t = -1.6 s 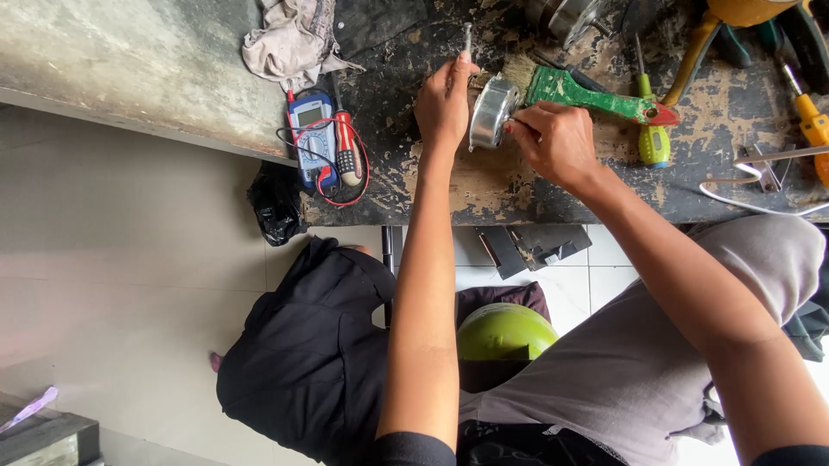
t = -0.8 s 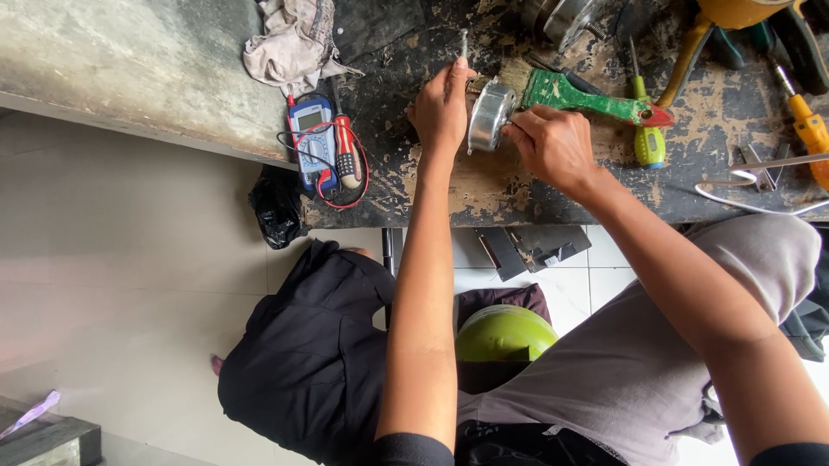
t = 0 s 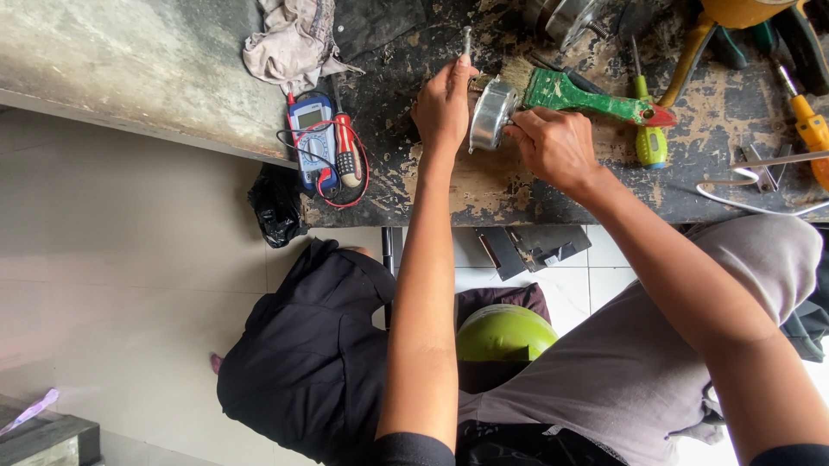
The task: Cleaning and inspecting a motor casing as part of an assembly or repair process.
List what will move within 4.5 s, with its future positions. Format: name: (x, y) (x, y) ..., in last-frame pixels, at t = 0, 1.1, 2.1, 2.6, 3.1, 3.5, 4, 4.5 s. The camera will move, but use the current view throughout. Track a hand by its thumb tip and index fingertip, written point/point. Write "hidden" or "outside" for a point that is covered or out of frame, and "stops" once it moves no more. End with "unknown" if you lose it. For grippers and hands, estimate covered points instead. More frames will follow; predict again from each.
thin metal tool: (468, 45) (460, 46) (458, 50) (449, 49) (456, 48) (473, 45) (471, 45) (465, 46)
left hand: (461, 61)/(478, 77) (453, 63)/(475, 76) (452, 67)/(473, 77) (444, 67)/(469, 78) (450, 65)/(473, 78) (466, 61)/(483, 78) (465, 60)/(483, 76) (459, 63)/(477, 76)
right hand: (509, 121)/(513, 122) (508, 121)/(517, 128) (508, 123)/(514, 131) (506, 128)/(511, 140) (518, 104)/(507, 139) (516, 126)/(518, 142) (510, 127)/(517, 144) (519, 122)/(517, 131)

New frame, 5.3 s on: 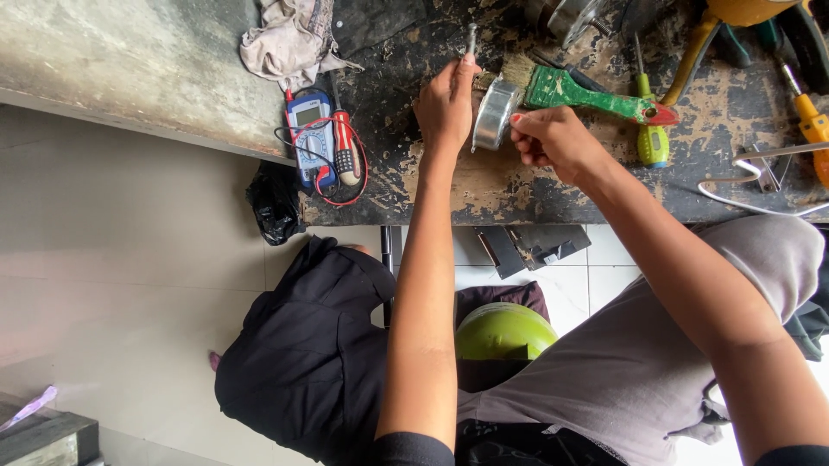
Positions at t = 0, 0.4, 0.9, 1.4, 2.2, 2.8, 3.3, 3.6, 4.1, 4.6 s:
thin metal tool: (471, 43) (461, 46) (466, 47) (460, 50) (468, 49) (455, 55) (434, 70) (446, 62) (450, 59) (469, 47)
left hand: (464, 61)/(480, 74) (455, 65)/(475, 74) (459, 64)/(478, 76) (454, 66)/(476, 76) (460, 68)/(479, 77) (451, 74)/(473, 78) (432, 86)/(460, 86) (443, 81)/(468, 83) (447, 79)/(470, 80) (462, 66)/(480, 75)
right hand: (512, 120)/(516, 141) (514, 120)/(521, 129) (512, 118)/(512, 140) (516, 124)/(514, 128) (511, 126)/(511, 146) (510, 124)/(518, 129) (506, 125)/(514, 142) (517, 120)/(516, 146) (518, 128)/(517, 120) (528, 123)/(522, 135)

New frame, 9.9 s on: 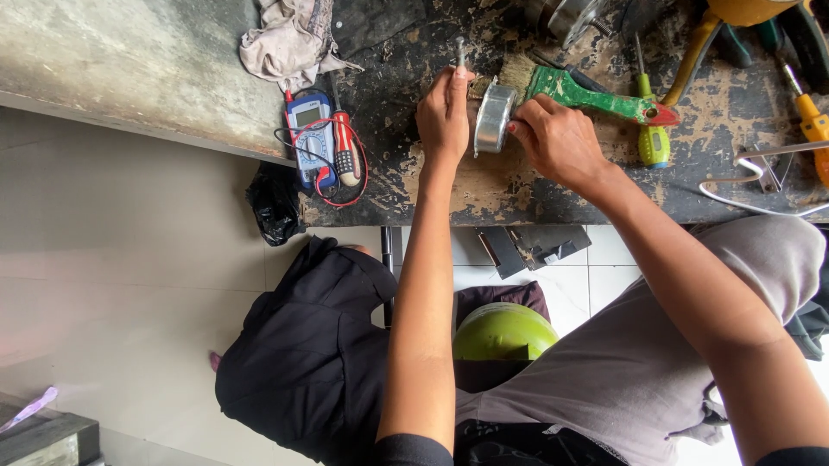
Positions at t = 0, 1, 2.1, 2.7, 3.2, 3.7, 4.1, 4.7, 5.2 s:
right hand: (515, 122)/(523, 122) (519, 119)/(522, 124) (517, 104)/(519, 138) (517, 112)/(531, 130) (513, 118)/(528, 139) (511, 118)/(522, 128) (516, 110)/(517, 139) (516, 106)/(519, 141) (514, 116)/(522, 132)

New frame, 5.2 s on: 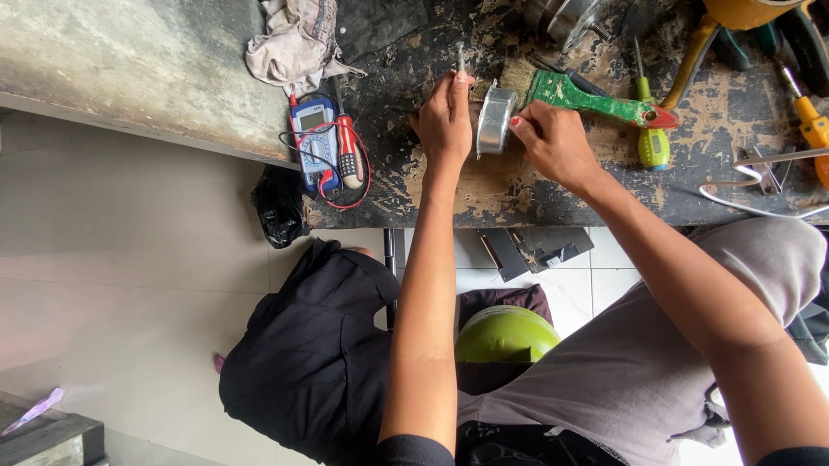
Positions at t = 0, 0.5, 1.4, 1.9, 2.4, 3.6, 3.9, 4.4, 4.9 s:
thin metal tool: (461, 61) (460, 60) (460, 64) (448, 70) (460, 66) (459, 64) (458, 63) (458, 70) (445, 90)
left hand: (457, 78)/(474, 83) (457, 77)/(474, 85) (456, 82)/(473, 87) (446, 88)/(465, 88) (457, 84)/(471, 88) (457, 80)/(473, 87) (455, 81)/(471, 85) (454, 87)/(471, 89) (448, 104)/(463, 99)

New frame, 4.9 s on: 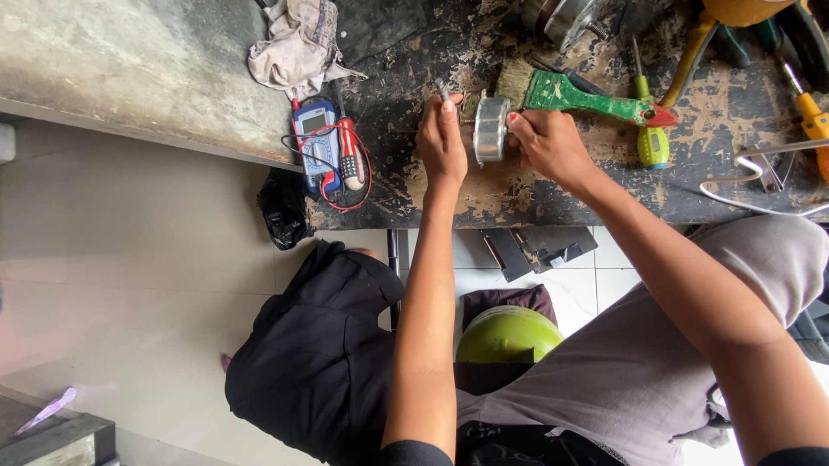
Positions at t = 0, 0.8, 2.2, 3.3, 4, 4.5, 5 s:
thin metal tool: (443, 92) (456, 62) stops
left hand: (445, 106)/(461, 100) (454, 80)/(469, 85) stops
right hand: (512, 117)/(512, 146) (517, 110)/(528, 139) (521, 107)/(533, 133) (525, 118)/(525, 118) (522, 122)/(525, 118) (520, 106)/(529, 133) (521, 121)/(524, 122)

